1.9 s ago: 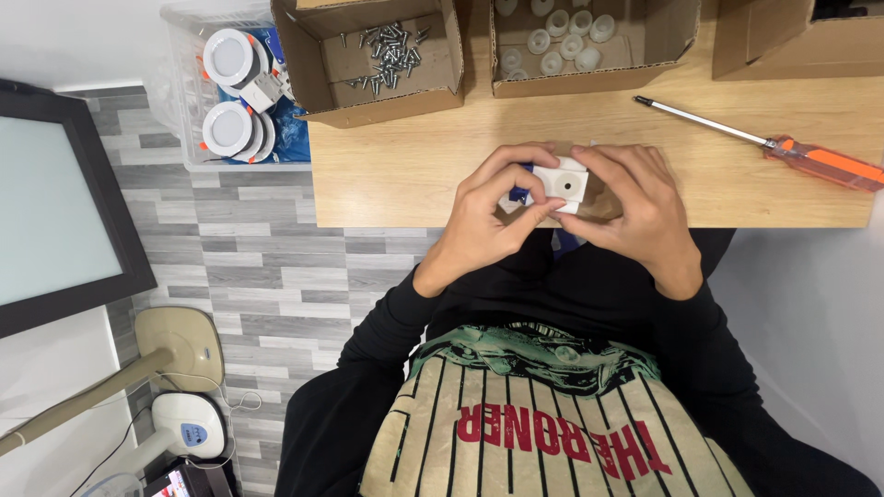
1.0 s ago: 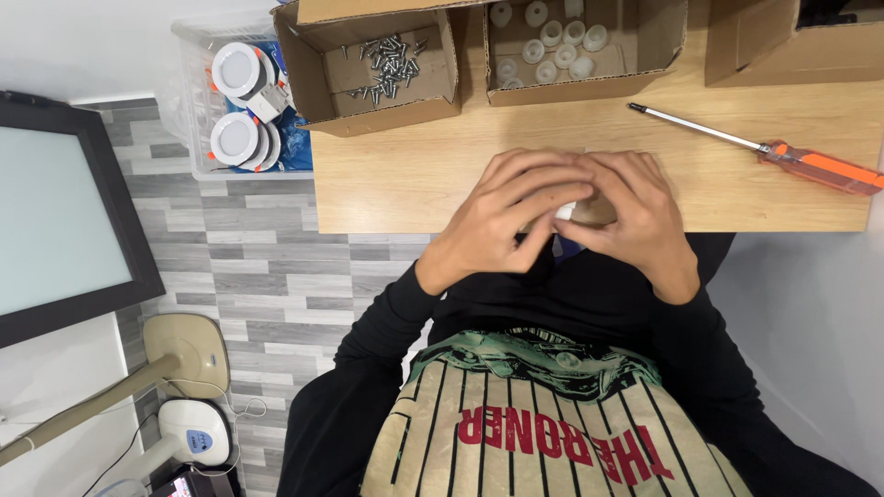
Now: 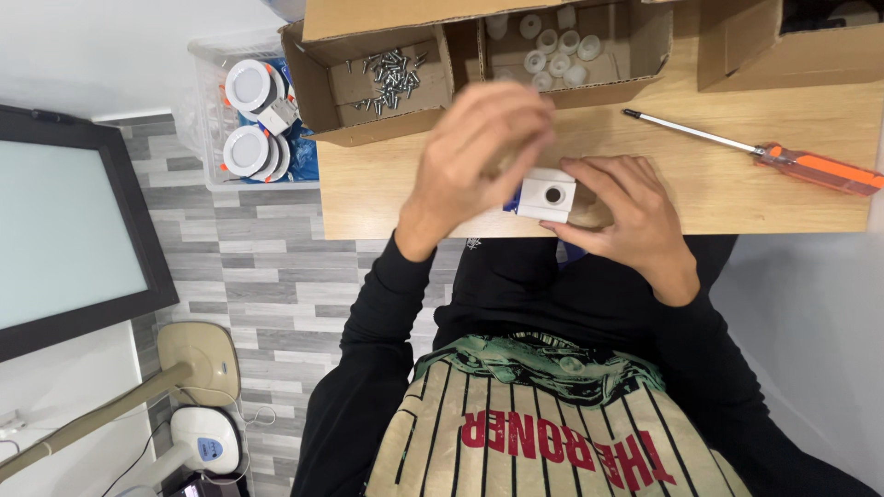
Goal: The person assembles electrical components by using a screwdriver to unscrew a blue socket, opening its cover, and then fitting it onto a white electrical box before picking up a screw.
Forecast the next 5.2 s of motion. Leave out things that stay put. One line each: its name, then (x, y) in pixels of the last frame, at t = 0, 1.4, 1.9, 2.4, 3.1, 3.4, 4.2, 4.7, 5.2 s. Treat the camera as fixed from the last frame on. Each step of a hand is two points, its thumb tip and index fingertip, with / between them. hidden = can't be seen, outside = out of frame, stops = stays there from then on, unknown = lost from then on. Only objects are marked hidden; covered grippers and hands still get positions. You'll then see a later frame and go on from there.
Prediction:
white and blue socket: (543, 195) (527, 178) stops
orange-handled screwdriver: (765, 153) (774, 197) (711, 234) (704, 228) (697, 226) (694, 235) stops
left hand: (547, 138)/(548, 125) (544, 212)/(538, 161) (558, 206)/(526, 164) (564, 211)/(528, 160) stops
right hand: (547, 220)/(568, 165) (845, 230)/(835, 203) (807, 250)/(804, 231) (796, 240)/(789, 228) (783, 230)/(776, 226) (779, 230)/(754, 243) (730, 277)/(750, 223) (737, 251)/(748, 231) (736, 243)/(744, 226)

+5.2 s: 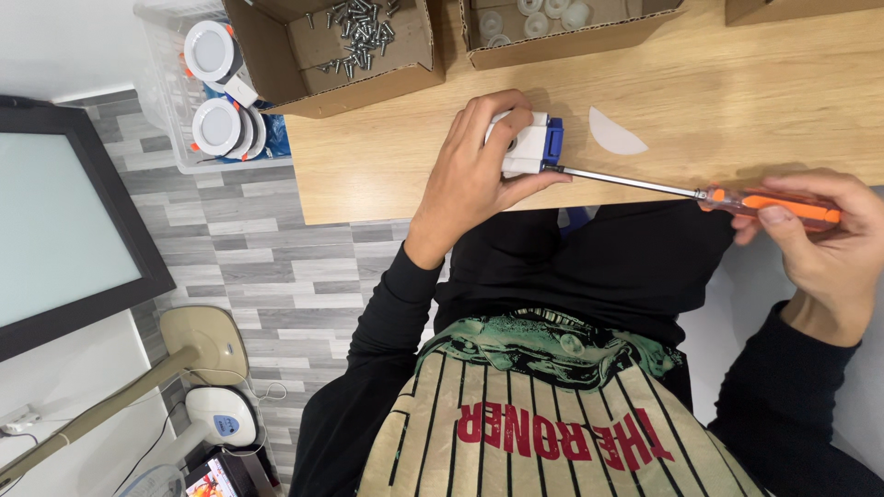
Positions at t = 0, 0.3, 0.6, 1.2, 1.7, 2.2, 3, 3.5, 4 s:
left hand: (571, 177)/(524, 122) (569, 175)/(526, 120) (570, 176)/(525, 123) (571, 175)/(526, 122) (570, 177)/(526, 122) (547, 170)/(530, 122) stops
right hand: (762, 204)/(772, 184) (755, 214)/(789, 197) (780, 193)/(769, 185) (744, 254)/(785, 162) (751, 221)/(787, 196) (777, 194)/(773, 181) (782, 204)/(791, 185) (806, 197)/(794, 174) (760, 221)/(797, 193)

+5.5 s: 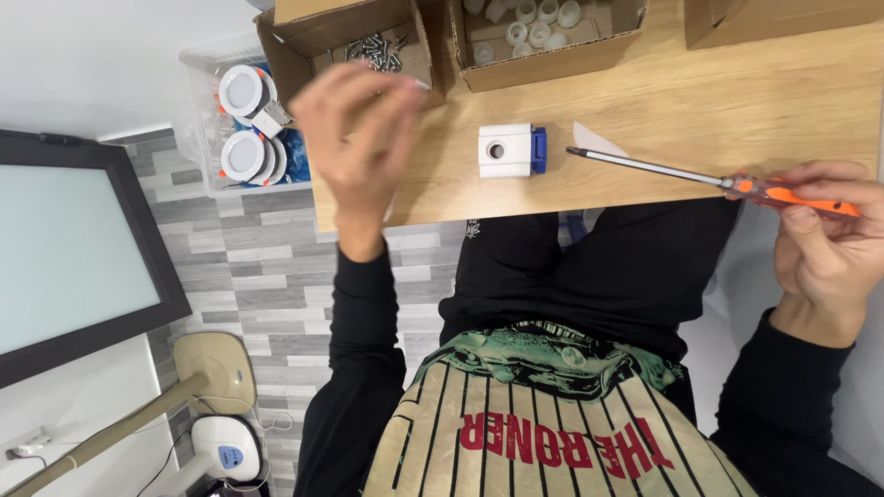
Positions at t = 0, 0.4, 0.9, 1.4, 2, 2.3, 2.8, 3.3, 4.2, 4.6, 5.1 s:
orange-handled screwdriver: (732, 184) (759, 176) (749, 175) (712, 181) (697, 179) (697, 179) (694, 180) (688, 181) (688, 191) stops
left hand: (422, 91)/(408, 85) (447, 111)/(432, 107) (545, 182)/(522, 124) (530, 181)/(524, 151) (535, 179)/(535, 142) (534, 182)/(538, 144) (546, 186)/(537, 143) (544, 184)/(538, 144) (547, 188)/(538, 144) stops
right hand: (794, 203)/(808, 197) (800, 208)/(832, 189) (860, 189)/(839, 175) (811, 188)/(805, 179) (786, 179)/(784, 172) (788, 175)/(785, 169) (751, 185)/(761, 172) (750, 203)/(753, 168) (774, 172)/(740, 162) (753, 196)/(766, 176) (757, 174)/(749, 176)

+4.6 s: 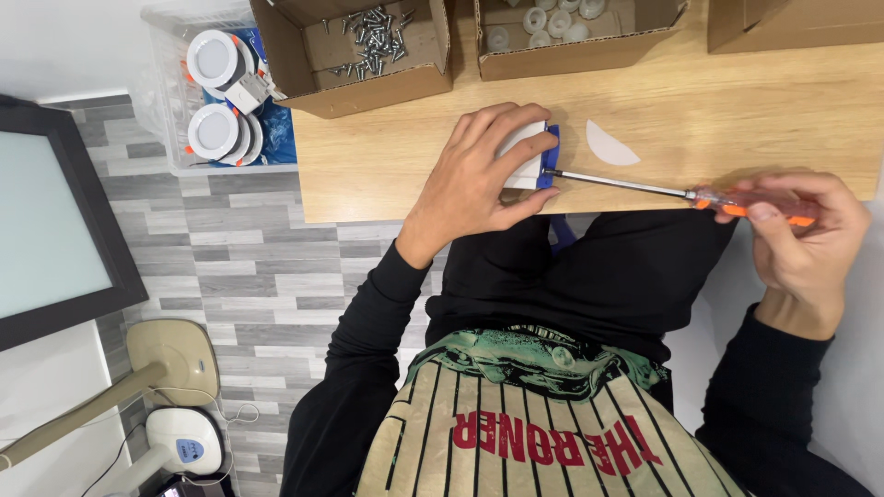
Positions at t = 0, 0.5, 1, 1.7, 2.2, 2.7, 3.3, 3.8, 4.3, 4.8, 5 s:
orange-handled screwdriver: (696, 196) (693, 201) (698, 190) (695, 195) (695, 199) (700, 192) (702, 187) (698, 194) (704, 191) (727, 188) (740, 185)
small metal screw: (546, 170) (545, 170) (545, 170) (544, 169) (546, 169) (544, 172) (545, 169) (544, 171) (546, 168) (486, 110) (461, 85)
left hand: (557, 187)/(551, 143) (560, 189)/(550, 142) (559, 190)/(550, 142) (552, 185)/(550, 142) (542, 175)/(557, 137) (541, 174)/(554, 140) (542, 175)/(553, 139) (543, 175)/(552, 141) (545, 171)/(550, 140) (545, 172)/(546, 160) (454, 108)/(455, 97)
right hand: (752, 205)/(766, 186) (759, 184)/(749, 185) (734, 216)/(766, 188) (727, 219)/(765, 190) (756, 189)/(761, 177) (752, 216)/(758, 174) (743, 210)/(777, 190) (752, 205)/(755, 191) (746, 214)/(769, 205) (770, 218)/(794, 211) (783, 216)/(811, 212)

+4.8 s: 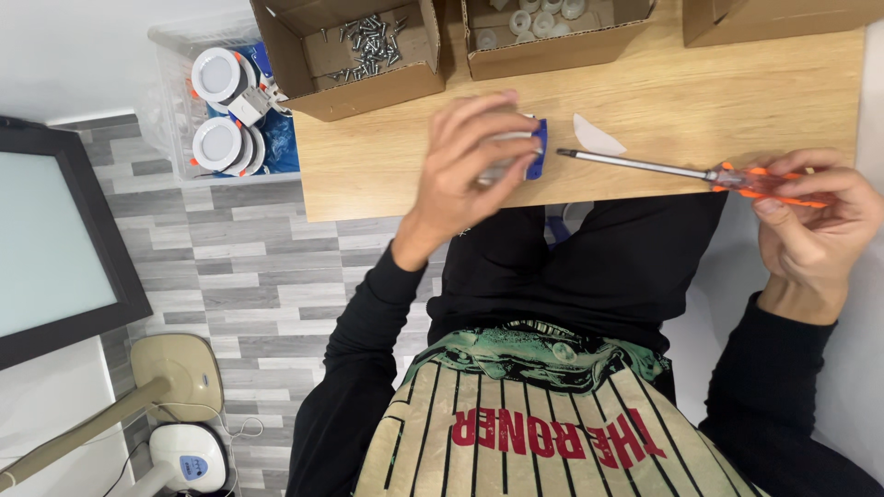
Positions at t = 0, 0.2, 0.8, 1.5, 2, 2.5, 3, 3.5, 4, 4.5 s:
white and blue socket: (514, 149) (514, 149) (514, 149) (521, 143) (524, 154) (526, 154) (531, 156) stops
orange-handled screwdriver: (716, 175) (728, 173) (726, 167) (712, 172) (707, 177) (703, 182) (689, 193) stops
small metal screw: (484, 109) (456, 83) hidden hidden hidden hidden hidden hidden hidden hidden
left hand: (537, 161)/(537, 149) (446, 99)/(447, 89) (534, 161)/(514, 115) (560, 178)/(540, 125) (558, 182)/(544, 158) (556, 178)/(547, 156) (553, 178)/(556, 158) stops
right hand: (758, 202)/(781, 195) (771, 201)/(798, 196) (809, 179)/(816, 166) (800, 180)/(804, 167) (795, 182)/(799, 171) (790, 183)/(791, 174) (746, 193)/(745, 185) (723, 219)/(757, 207) (739, 203)/(753, 179) (757, 178)/(743, 178)

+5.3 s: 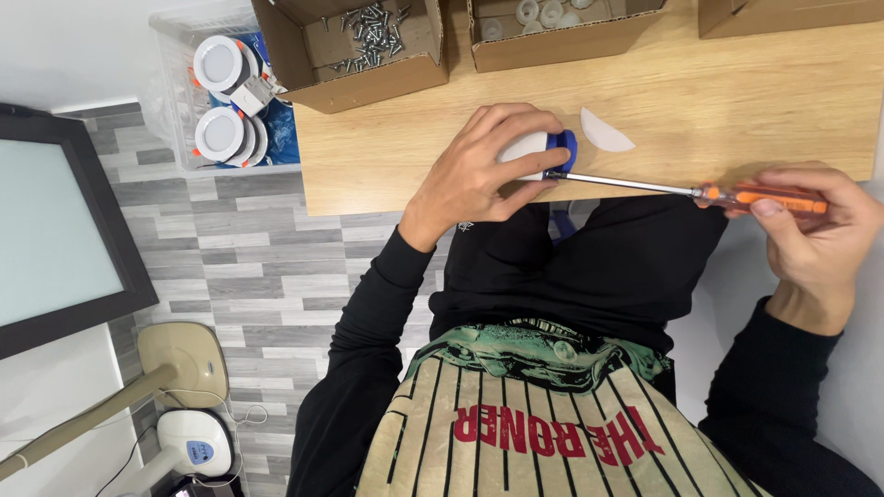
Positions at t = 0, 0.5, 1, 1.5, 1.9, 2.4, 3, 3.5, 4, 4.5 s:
orange-handled screwdriver: (702, 193) (701, 195) (705, 189) (700, 194) (704, 190) (702, 194) (706, 195) (706, 199) (718, 196) (750, 189)
left hand: (559, 176)/(565, 156) (559, 179)/(566, 157) (544, 176)/(563, 160) (541, 179)/(560, 166) (542, 178)/(561, 165) (540, 179)/(560, 168) (544, 179)/(562, 168) (545, 181)/(560, 169) (556, 170)/(562, 166) (548, 167)/(543, 165)
right hand: (753, 199)/(767, 177) (791, 176)/(757, 177) (748, 211)/(787, 181) (759, 198)/(775, 175) (745, 215)/(783, 184) (756, 205)/(775, 191) (747, 223)/(780, 181) (758, 214)/(768, 195) (776, 219)/(788, 201) (820, 214)/(818, 198)

